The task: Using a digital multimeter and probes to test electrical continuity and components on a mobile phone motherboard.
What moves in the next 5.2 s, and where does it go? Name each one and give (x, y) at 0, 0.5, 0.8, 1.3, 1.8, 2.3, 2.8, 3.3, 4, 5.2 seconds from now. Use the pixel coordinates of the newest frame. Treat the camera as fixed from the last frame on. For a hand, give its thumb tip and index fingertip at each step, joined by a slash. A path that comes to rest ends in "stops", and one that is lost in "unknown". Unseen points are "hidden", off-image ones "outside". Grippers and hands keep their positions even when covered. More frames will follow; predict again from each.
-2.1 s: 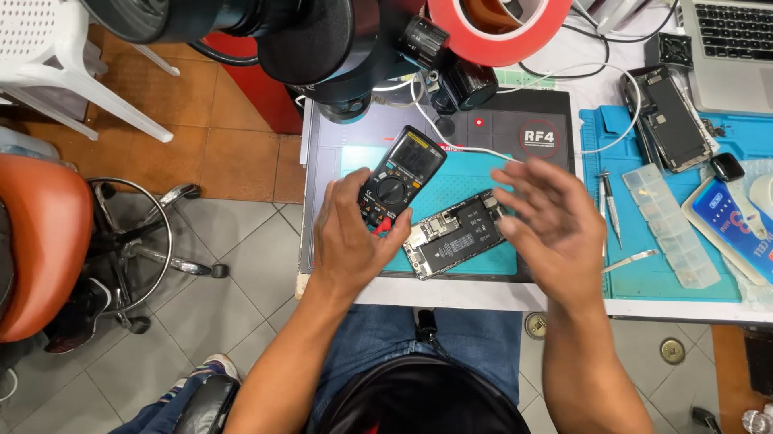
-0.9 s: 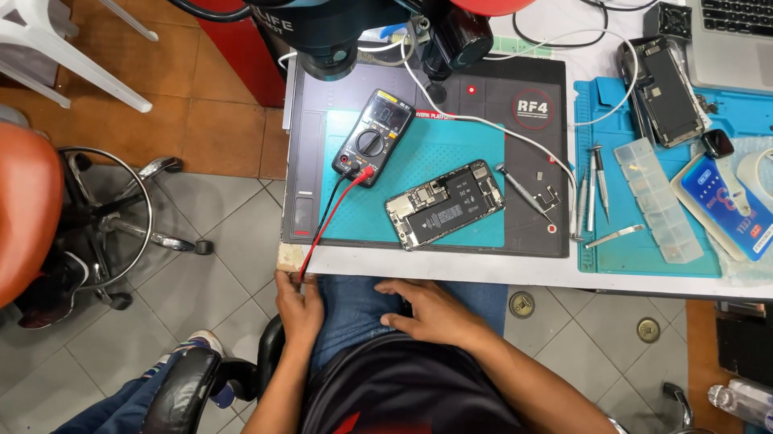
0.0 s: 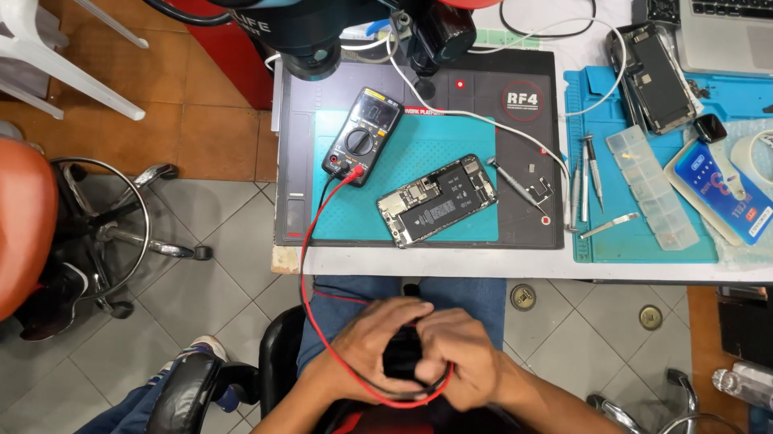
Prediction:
gray test probe with red lead: hidden hidden hidden (471, 348) (553, 289) (504, 321) (478, 330) (340, 291) (374, 232) (376, 237)
gray test probe with black lead: hidden hidden hidden hidden (359, 280) (454, 346) (451, 362) (488, 338) (513, 267) (483, 253)
left hand: (424, 389)/(424, 309) (439, 433)/(409, 425) (455, 429)/outside (455, 340)/(471, 324) (380, 272)/(369, 273) (472, 327)/(470, 324) (454, 317)/(455, 306) (375, 267)/(367, 262) (398, 218)/(397, 201) (397, 220)/(399, 209)
right hand: (421, 370)/(436, 367) (403, 344)/(386, 318) (429, 315)/(410, 313) outside/(439, 392) (584, 333)/(544, 267) (491, 325)/(480, 295) (459, 334)/(464, 305) (437, 315)/(468, 277) (477, 228)/(489, 223) (449, 206)/(453, 209)

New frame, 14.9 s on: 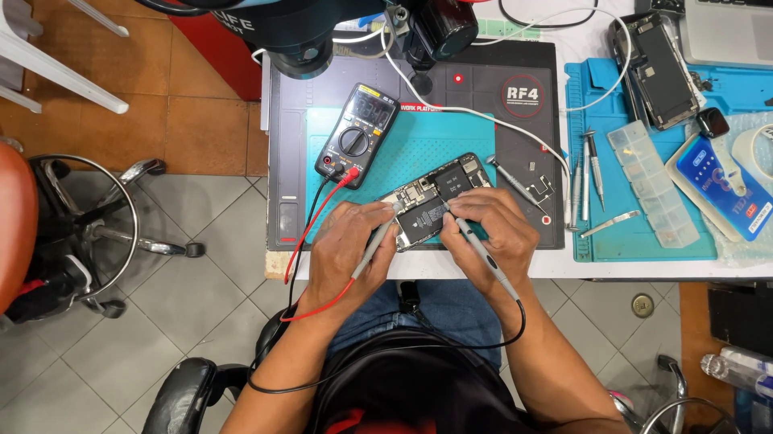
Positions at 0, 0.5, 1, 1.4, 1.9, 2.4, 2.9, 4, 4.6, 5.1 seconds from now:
opened phone with exposed battery and motherboard: (436, 201) (436, 201) (436, 201) (436, 201) (434, 204) (448, 204) (444, 208) (424, 221) (415, 219) (412, 216)
gray test probe with red lead: (373, 245) (368, 243) (332, 244) (340, 262) (328, 262) (331, 259) (337, 256) (367, 251) (363, 252) (356, 256)
gray test probe with black lead: (487, 256) (492, 260) (490, 280) (489, 289) (477, 214) (481, 228) (470, 226) (443, 298) (425, 301) (441, 310)
left hand: (394, 225)/(396, 214) (389, 222)/(391, 211) (352, 222)/(356, 206) (366, 245)/(361, 232) (350, 248)/(345, 236) (355, 243)/(348, 232) (361, 240)/(355, 227) (396, 240)/(389, 223) (390, 238)/(382, 219) (384, 246)/(373, 227)
right hand: (446, 210)/(451, 212) (452, 209)/(456, 212) (456, 227)/(448, 221) (446, 249)/(453, 231) (444, 231)/(445, 160) (438, 233)/(458, 177) (430, 231)/(479, 171) (409, 286)/(451, 254) (395, 280)/(425, 267) (414, 281)/(420, 279)

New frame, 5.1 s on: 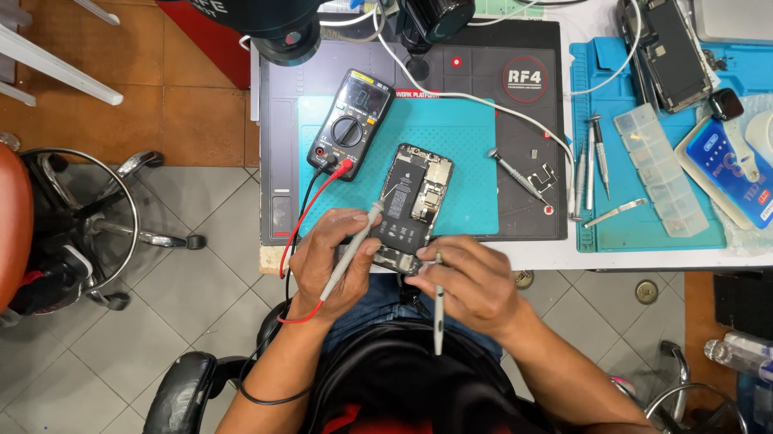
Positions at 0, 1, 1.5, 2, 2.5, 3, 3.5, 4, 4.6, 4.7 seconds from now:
opened phone with exposed battery and motherboard: (408, 209) (384, 195) (391, 197) stops
gray test probe with red lead: (350, 252) (354, 250) (366, 223) (361, 240) (365, 269) (363, 250) stops
gray test probe with black lead: (438, 305) (461, 241) (468, 252) (471, 256) (507, 273) (509, 275) (507, 276) (491, 288) (480, 282) (480, 282)
left hand: (378, 240)/(367, 221) (380, 237)/(372, 223) (395, 209)/(386, 198) (393, 225)/(388, 218) (403, 258)/(396, 256) (392, 234)/(386, 232) (391, 231)/(386, 230) stops
right hand: (411, 275)/(417, 273) (432, 207)/(441, 180) (438, 217)/(459, 192) (437, 216)/(462, 198) (482, 223)/(487, 208) (481, 228)/(488, 208) (475, 227)/(483, 211) (435, 233)/(443, 238) (427, 225)/(439, 241) (428, 224)/(440, 240)

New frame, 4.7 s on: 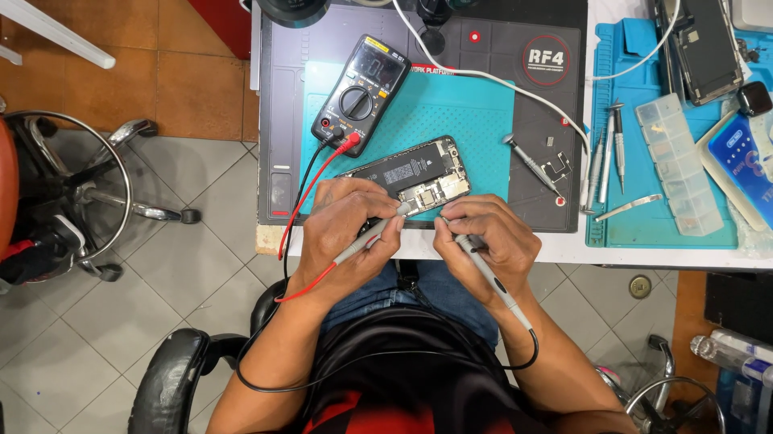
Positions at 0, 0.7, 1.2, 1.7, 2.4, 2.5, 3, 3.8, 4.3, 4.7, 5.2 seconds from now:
gray test probe with black lead: (489, 275) (490, 273) (494, 272) (495, 271) (496, 269) (495, 269) (495, 270) (504, 262) (508, 251) stops

